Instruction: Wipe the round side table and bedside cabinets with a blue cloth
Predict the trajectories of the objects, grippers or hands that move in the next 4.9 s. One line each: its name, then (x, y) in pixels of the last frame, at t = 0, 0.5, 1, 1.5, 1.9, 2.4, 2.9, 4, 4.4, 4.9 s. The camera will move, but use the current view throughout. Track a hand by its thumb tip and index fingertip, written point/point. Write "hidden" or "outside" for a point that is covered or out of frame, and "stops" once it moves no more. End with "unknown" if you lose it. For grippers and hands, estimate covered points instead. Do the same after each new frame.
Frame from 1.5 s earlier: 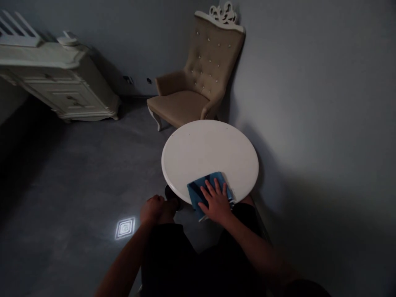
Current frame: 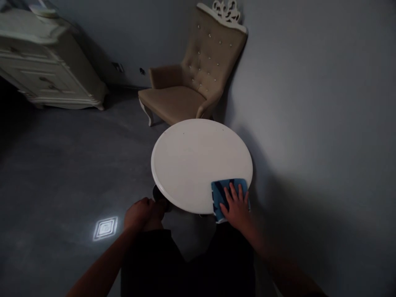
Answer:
blue cloth: (230, 199) (224, 144) (223, 134) (223, 201) (219, 155) (219, 127) (219, 197) (215, 127) (215, 172) (205, 170)
right hand: (221, 202)/(223, 185) (215, 142)/(220, 135) (215, 131)/(221, 126) (212, 203)/(214, 185) (209, 154)/(214, 145) (211, 124)/(217, 120) (206, 199)/(208, 180) (207, 124)/(213, 119) (204, 174)/(207, 161) (194, 172)/(196, 159)

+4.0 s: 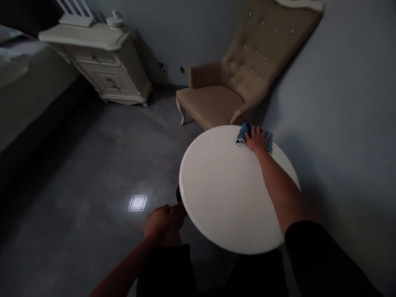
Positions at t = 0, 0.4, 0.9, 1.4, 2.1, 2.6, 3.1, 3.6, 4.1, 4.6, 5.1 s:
blue cloth: (255, 137) (251, 200) (239, 194) (244, 132) (229, 242) (234, 146) (233, 149) (222, 237) (232, 140) (228, 149) (211, 226)
left hand: (172, 208)/(171, 215) (172, 213)/(171, 217) (177, 212)/(174, 219) (172, 207)/(171, 215) (173, 217)/(172, 220) (173, 208)/(172, 217) (173, 209)/(172, 216) (172, 215)/(172, 219) (171, 208)/(170, 217) (170, 210)/(170, 215) (170, 215)/(170, 220)
right hand: (246, 132)/(253, 127) (237, 199)/(242, 182) (225, 195)/(229, 177) (235, 126)/(242, 121) (210, 242)/(214, 215) (223, 144)/(229, 135) (222, 147)/(229, 138) (205, 241)/(205, 214) (221, 136)/(229, 129) (217, 147)/(225, 138) (193, 230)/(194, 205)

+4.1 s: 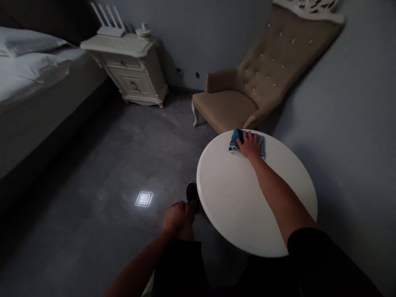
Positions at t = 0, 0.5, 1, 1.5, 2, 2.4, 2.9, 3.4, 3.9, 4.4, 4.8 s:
blue cloth: (247, 144) (244, 151) (228, 222) (239, 138) (231, 154) (222, 224) (229, 145) (212, 156) (250, 241) (305, 184) (276, 142)
left hand: (188, 203)/(186, 212) (187, 205)/(186, 210) (187, 209)/(186, 214) (185, 203)/(184, 211) (187, 206)/(185, 212) (187, 211)/(187, 215) (186, 205)/(185, 212) (187, 205)/(186, 211) (190, 211)/(188, 216) (191, 207)/(189, 213) (190, 202)/(189, 210)
right hand: (238, 138)/(245, 132) (234, 148)/(241, 141) (211, 224)/(212, 201) (229, 132)/(236, 127) (220, 151)/(227, 143) (203, 227)/(207, 202) (218, 142)/(225, 135) (199, 158)/(202, 147) (235, 246)/(235, 222) (302, 184)/(313, 177) (272, 136)/(276, 138)

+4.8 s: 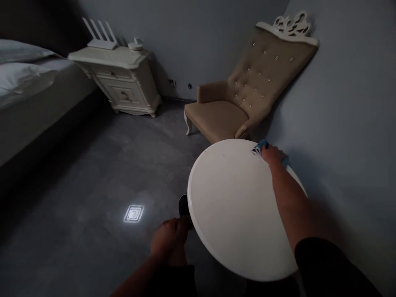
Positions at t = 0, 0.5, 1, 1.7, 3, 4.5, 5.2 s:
blue cloth: (267, 152) (205, 164) (240, 266) (295, 182) (285, 257) (293, 258) (284, 163)
left hand: (180, 221)/(179, 230) (180, 226)/(179, 232) (185, 236)/(183, 240) (183, 226)/(182, 233) unknown
right hand: (263, 146)/(267, 148) (192, 164)/(194, 159) (228, 285)/(222, 254) (292, 178)/(298, 172) (273, 252)/(270, 229) (280, 251)/(282, 228) (277, 157)/(282, 152)

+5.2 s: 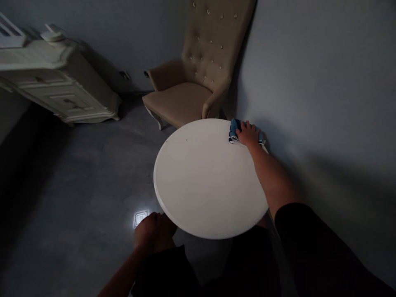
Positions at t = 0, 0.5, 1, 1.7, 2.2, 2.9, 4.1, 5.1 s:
blue cloth: (245, 133) (253, 180) (243, 193) (232, 130) (238, 218) (226, 135) (217, 199) (215, 163)
left hand: (160, 215)/(160, 223) (167, 220)/(165, 225) (160, 220)/(160, 226) (156, 216)/(157, 223) (158, 222)/(159, 226) (155, 217)/(157, 225) stops
right hand: (236, 129)/(242, 122) (239, 180)/(242, 165) (230, 194)/(231, 176) (223, 127)/(229, 121) (223, 216)/(225, 196) (216, 134)/(222, 126) (198, 206)/(203, 185) (199, 165)/(207, 151)

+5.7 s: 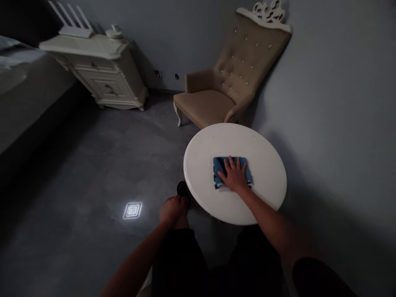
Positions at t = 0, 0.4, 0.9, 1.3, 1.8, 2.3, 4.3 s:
blue cloth: (232, 172) (231, 129) (227, 162) (222, 199) (220, 130) (216, 153) (264, 205)
right hand: (218, 172)/(224, 159) (221, 123)/(228, 119) (214, 162)/(220, 152) (208, 202)/(209, 184) (210, 126)/(216, 121) (204, 153)/(210, 144) (253, 204)/(255, 189)

